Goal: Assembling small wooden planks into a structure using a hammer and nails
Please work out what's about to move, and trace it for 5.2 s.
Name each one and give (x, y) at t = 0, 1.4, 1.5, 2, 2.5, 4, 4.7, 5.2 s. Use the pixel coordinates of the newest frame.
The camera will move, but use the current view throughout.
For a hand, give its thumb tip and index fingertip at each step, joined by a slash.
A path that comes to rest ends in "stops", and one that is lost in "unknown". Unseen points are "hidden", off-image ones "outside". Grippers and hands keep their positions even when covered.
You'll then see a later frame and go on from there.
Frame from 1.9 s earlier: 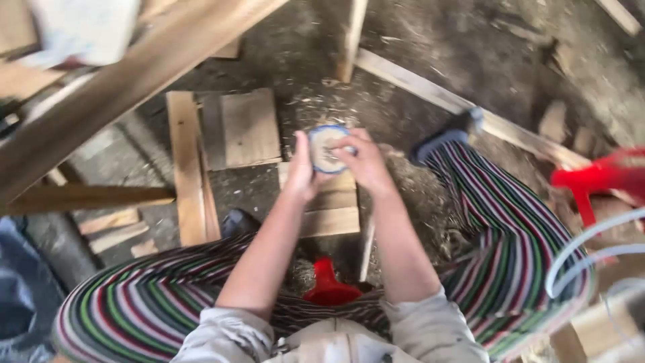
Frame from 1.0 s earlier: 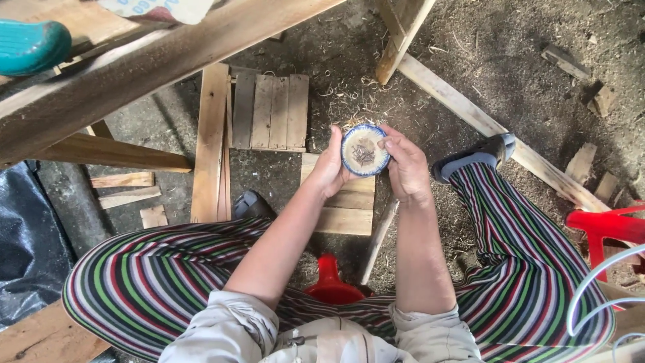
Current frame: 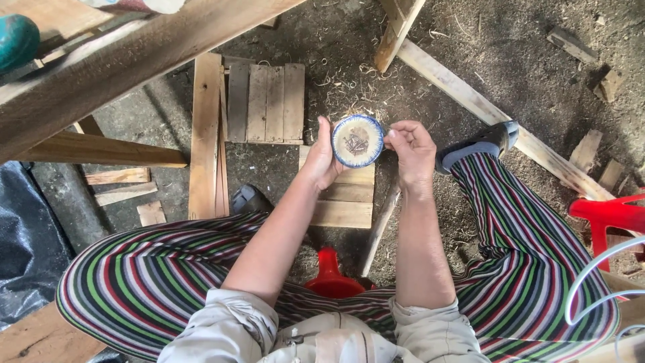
small blue-rimmed bowl of nails: (357, 141) (358, 142) (359, 143) (399, 142) (392, 141) (388, 122) stops
left hand: (320, 118)/(352, 124) (324, 119)/(353, 124) (324, 119)/(354, 121) (355, 206)/(355, 172) stops
right hand: (389, 129)/(395, 123) (369, 149)/(371, 144) (368, 148)/(371, 143) (408, 144)/(410, 145) (402, 139)/(405, 143) (382, 174)/(384, 173) (377, 180)/(379, 177) (377, 179)/(381, 179)

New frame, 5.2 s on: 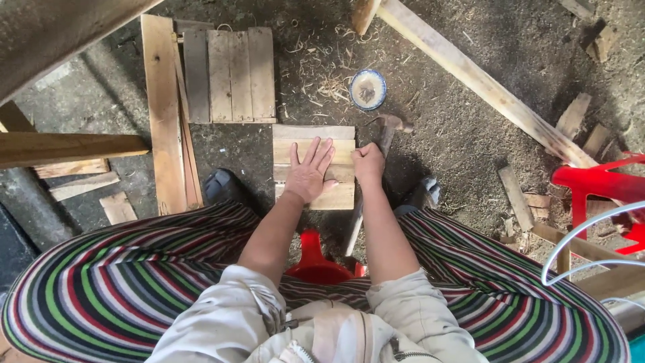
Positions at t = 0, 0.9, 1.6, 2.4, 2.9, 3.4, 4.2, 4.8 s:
thin grayish wooden slat: (313, 131) (264, 74) (246, 77) stops
left hand: (337, 184)/(333, 149) (260, 81)/(260, 79) (350, 140)/(352, 125) (341, 130)/(349, 127) (344, 150)/(344, 138) (346, 151)/(344, 149) stops
right hand: (355, 152)/(358, 153) (351, 149)/(355, 151) (354, 149)/(357, 150) (355, 152)/(357, 150) (357, 150)/(359, 149) (354, 149)/(357, 148) (356, 147)/(354, 145) (361, 134)/(354, 117)

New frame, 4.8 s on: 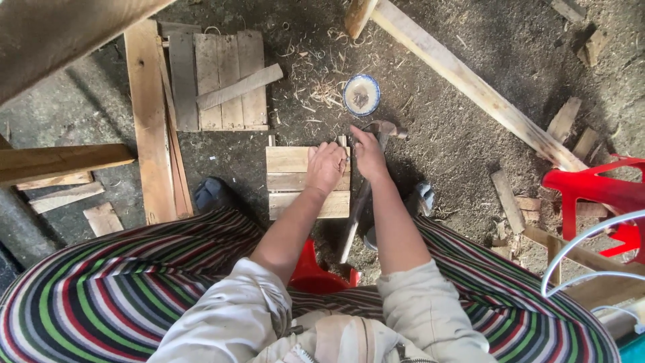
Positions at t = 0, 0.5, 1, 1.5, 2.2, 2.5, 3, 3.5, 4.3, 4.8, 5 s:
claw hammer with wooden handle: (365, 186) (365, 186) (365, 186) (365, 186) (365, 186) (377, 183) (392, 212) (379, 221) (348, 191) (350, 180) (350, 180)
light wooden slatted panel on battens: (308, 182) (308, 182) (308, 182) (308, 182) (308, 182) (308, 182) (308, 182) (308, 184) (296, 178) stops
left hand: (345, 162)/(340, 164) (344, 163)/(340, 162) (344, 163)/(338, 163) (345, 165)/(340, 163) (345, 163)/(341, 162) (346, 164)/(342, 164) (346, 168)/(343, 169) (345, 166)/(341, 167) (321, 147)/(319, 150) stops
right hand: (359, 145)/(351, 127) (356, 143)/(339, 141) (352, 140)/(343, 145) (355, 161)/(349, 156) (375, 156)/(372, 153) (364, 168)/(383, 165) (382, 167)/(384, 167) (365, 186)/(368, 181) (337, 171)/(340, 167) stops

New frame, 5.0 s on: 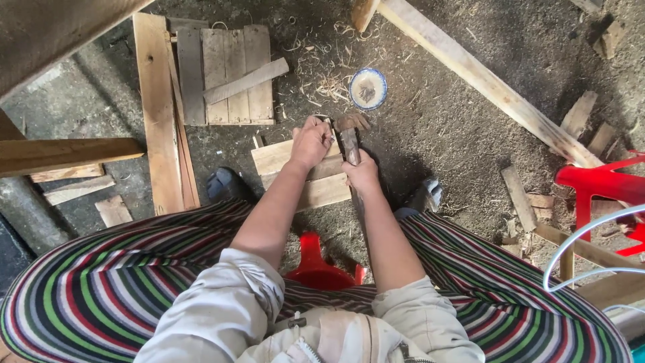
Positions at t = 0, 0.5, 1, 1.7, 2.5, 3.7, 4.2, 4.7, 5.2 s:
claw hammer with wooden handle: (354, 169) (356, 167) (357, 172) (353, 173) (357, 173) (355, 172) (365, 175) (363, 178) (362, 180)
right hand: (344, 164)/(347, 157) (349, 160)/(354, 153) (349, 175)/(358, 169) (348, 174)/(356, 168) (352, 172)/(362, 167) (349, 174)/(359, 170) (356, 175)/(365, 172) (353, 178)/(359, 178) (351, 179)/(356, 178)

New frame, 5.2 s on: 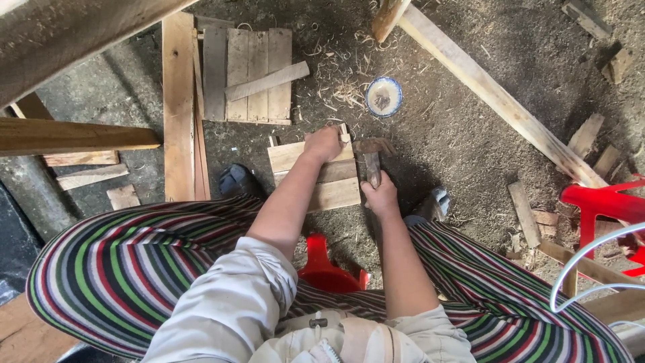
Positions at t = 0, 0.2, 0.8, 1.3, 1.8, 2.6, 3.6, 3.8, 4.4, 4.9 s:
claw hammer with wooden handle: (375, 185) (374, 186) (376, 186) (374, 186) (388, 190) stops
right hand: (364, 184)/(368, 183) (364, 184)/(369, 185) (365, 184)/(369, 185) (364, 184)/(367, 185) (385, 183)/(401, 179) (349, 146)/(350, 144) (353, 145)/(354, 143) (353, 145)/(354, 143) stops

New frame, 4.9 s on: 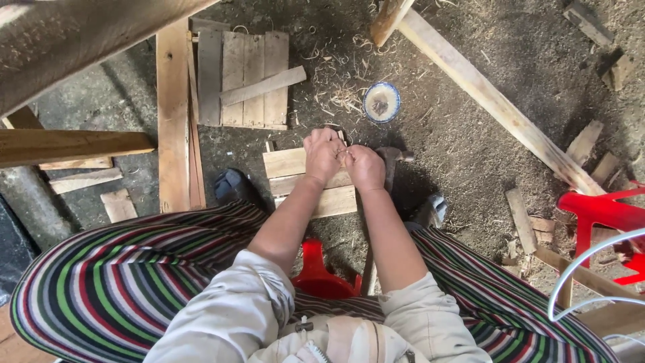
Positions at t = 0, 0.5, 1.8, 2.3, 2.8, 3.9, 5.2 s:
claw hammer with wooden handle: (386, 194) (389, 201) (369, 186) (373, 187) (368, 192) (371, 190) (365, 188)
left hand: (344, 156)/(343, 154) (343, 156)/(340, 157) (343, 155)/(341, 157) (336, 151)/(336, 141) (339, 149)/(343, 130) stops
right hand: (348, 156)/(348, 153) (382, 178)/(395, 173) (359, 180)/(366, 184) (365, 180)/(375, 176) (361, 182)/(365, 179) (362, 180)/(372, 176) (354, 180)/(369, 179)

